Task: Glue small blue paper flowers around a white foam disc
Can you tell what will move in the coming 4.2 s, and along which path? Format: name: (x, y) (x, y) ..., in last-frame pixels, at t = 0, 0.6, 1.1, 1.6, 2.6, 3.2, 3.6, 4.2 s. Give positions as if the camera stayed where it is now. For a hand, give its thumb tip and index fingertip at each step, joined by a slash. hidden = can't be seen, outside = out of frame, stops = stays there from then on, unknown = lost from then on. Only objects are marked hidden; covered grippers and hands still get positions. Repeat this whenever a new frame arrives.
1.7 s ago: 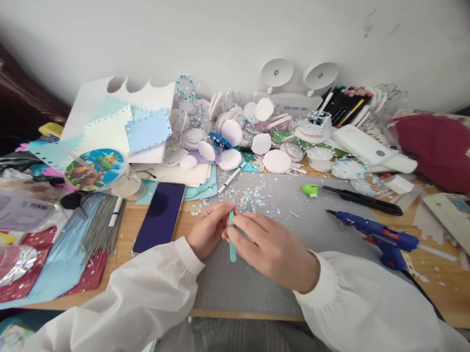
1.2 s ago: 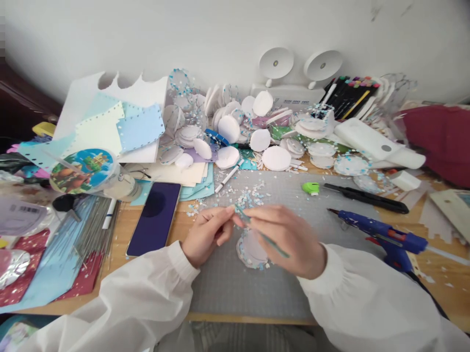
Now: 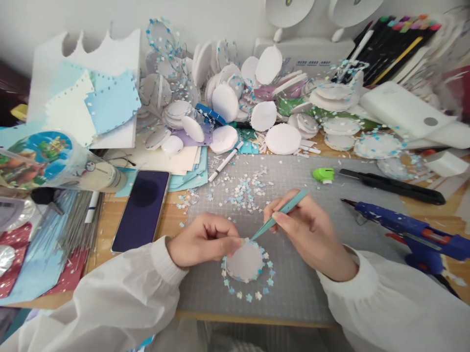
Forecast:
teal tweezers: (279, 214) (276, 214) (273, 216) (274, 214) (292, 198) (301, 223) (296, 228) (299, 223)
left hand: (249, 241)/(228, 258) (248, 242)/(228, 259) (248, 244)/(226, 258) (249, 243)/(227, 257) (251, 247)/(238, 248) (243, 220)/(247, 217) (246, 223)/(248, 224) (247, 224)/(248, 228)
right hand: (275, 215)/(278, 213) (275, 211)/(275, 212) (271, 213)/(271, 213) (274, 212)/(274, 211) (280, 198)/(285, 198) (284, 225)/(298, 226) (277, 232)/(289, 230) (281, 226)/(294, 226)

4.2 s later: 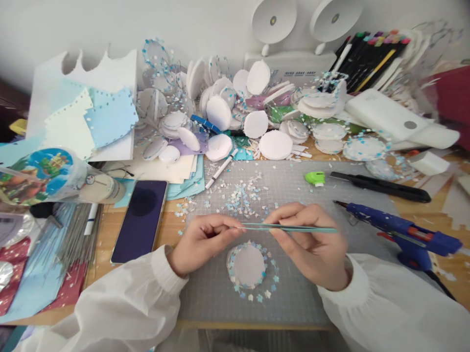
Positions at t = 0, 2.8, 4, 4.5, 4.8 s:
teal tweezers: (290, 228) (213, 261) (208, 264) (211, 266) (212, 267)
blue hot glue gun: (404, 232) (404, 232) (404, 232) (315, 193) (291, 204)
left hand: (243, 230)/(245, 233) (229, 225)/(224, 246) (230, 231)/(221, 251) (234, 236)/(223, 257) (238, 239)/(225, 262)

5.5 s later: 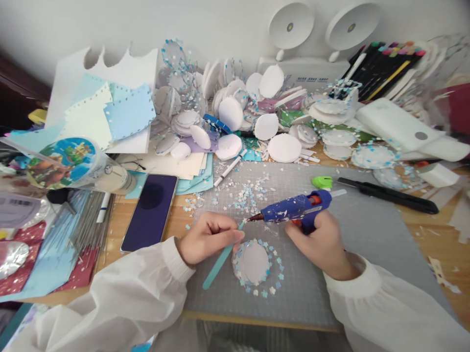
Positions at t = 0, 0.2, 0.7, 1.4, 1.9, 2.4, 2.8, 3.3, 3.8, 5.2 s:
teal tweezers: (222, 258) (222, 259) (222, 258) (222, 259) (219, 256) (234, 307) outside (329, 208) (310, 207) (291, 219)
blue hot glue gun: (297, 209) (296, 208) (296, 208) (297, 210) (409, 220) (399, 228) stops
white foam disc with flower ring: (253, 263) (253, 263) (253, 263) (253, 263) (253, 263) (253, 263) (253, 263) (253, 263) (270, 260) (265, 260)
left hand: (247, 233)/(233, 255) (248, 236)/(234, 254) (247, 236)/(233, 253) (249, 236)/(233, 254) (243, 226)/(231, 246) (239, 243)/(243, 279) (305, 286)/(265, 344) (272, 325)/(255, 250) (272, 316)/(270, 255) (266, 249)/(254, 255)
right hand: (289, 220)/(299, 229) (290, 220)/(300, 229) (290, 220)/(300, 228) (292, 218)/(304, 232) (368, 221)/(390, 237) unknown

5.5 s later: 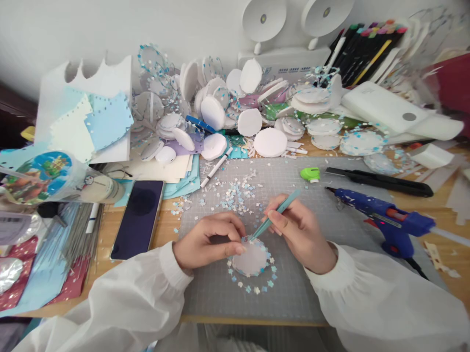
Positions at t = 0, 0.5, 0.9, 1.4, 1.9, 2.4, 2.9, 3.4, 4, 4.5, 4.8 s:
teal tweezers: (275, 215) (273, 215) (272, 216) (270, 216) (270, 216) (312, 183) (299, 195) (297, 198) (314, 198) (295, 201) (291, 205)
left hand: (247, 250)/(238, 256) (247, 249)/(238, 256) (247, 250)/(237, 256) (246, 250)/(238, 255) (246, 250)/(238, 257) (246, 246)/(238, 255) (245, 243)/(240, 255) (245, 250)/(241, 256) (239, 239)/(251, 245) (239, 240)/(248, 251) (239, 225)/(243, 227)
right hand: (271, 212)/(269, 215) (269, 209)/(269, 215) (269, 208)/(268, 216) (265, 212)/(265, 218) (265, 210)/(266, 218) (294, 184)/(296, 180) (281, 194)/(289, 194) (284, 195)/(291, 200) (290, 197)/(301, 198) (280, 205)/(292, 200) (278, 211)/(290, 207)

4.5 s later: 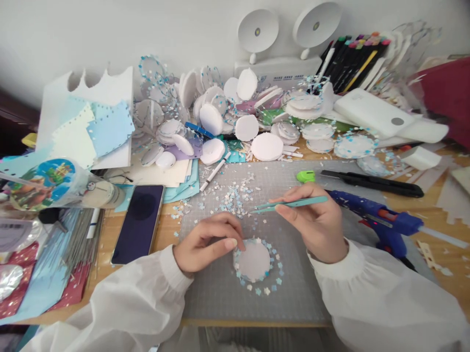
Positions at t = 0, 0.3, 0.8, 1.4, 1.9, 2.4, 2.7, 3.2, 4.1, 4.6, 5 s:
teal tweezers: (290, 204) (286, 209) (274, 218) (267, 234) (272, 223) (279, 219) (271, 222) (272, 217) (296, 202) outside outside
white foam disc with flower ring: (255, 262) (253, 260) (253, 260) (256, 276) stops
left hand: (238, 242)/(246, 254) (238, 229)/(242, 231) (238, 229)/(242, 231) (212, 212)/(216, 235) (201, 214)/(203, 243) (236, 241)/(243, 239) (236, 241)/(239, 247) (235, 240)/(240, 245) (228, 230)/(235, 237) outside outside
right hand: (276, 208)/(288, 204) (274, 214)/(286, 210) (264, 224)/(274, 218) (256, 240)/(262, 237) (261, 227)/(267, 229) (269, 223)/(280, 222) (264, 226)/(273, 223) (268, 220)/(276, 217) (281, 204)/(291, 204) outside outside

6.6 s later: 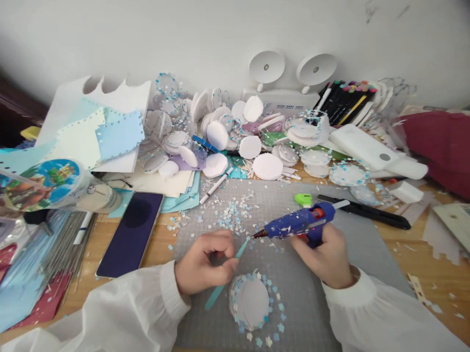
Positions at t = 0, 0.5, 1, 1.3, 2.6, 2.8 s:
teal tweezers: (228, 274) (228, 274) (228, 274) (228, 274) (222, 265) (222, 265)
blue hot glue gun: (299, 223) (299, 225) (299, 224) (300, 225) (387, 264) (387, 264)
left hand: (236, 262)/(220, 267) (237, 262)/(219, 268) (235, 263)/(218, 268) (236, 263)/(218, 268) (232, 245)/(225, 263) (229, 244)/(216, 262)
right hand: (293, 230)/(305, 240) (296, 232)/(308, 242) (297, 233)/(307, 242) (298, 233)/(311, 244) (353, 297)/(344, 293) (251, 280)/(236, 269)

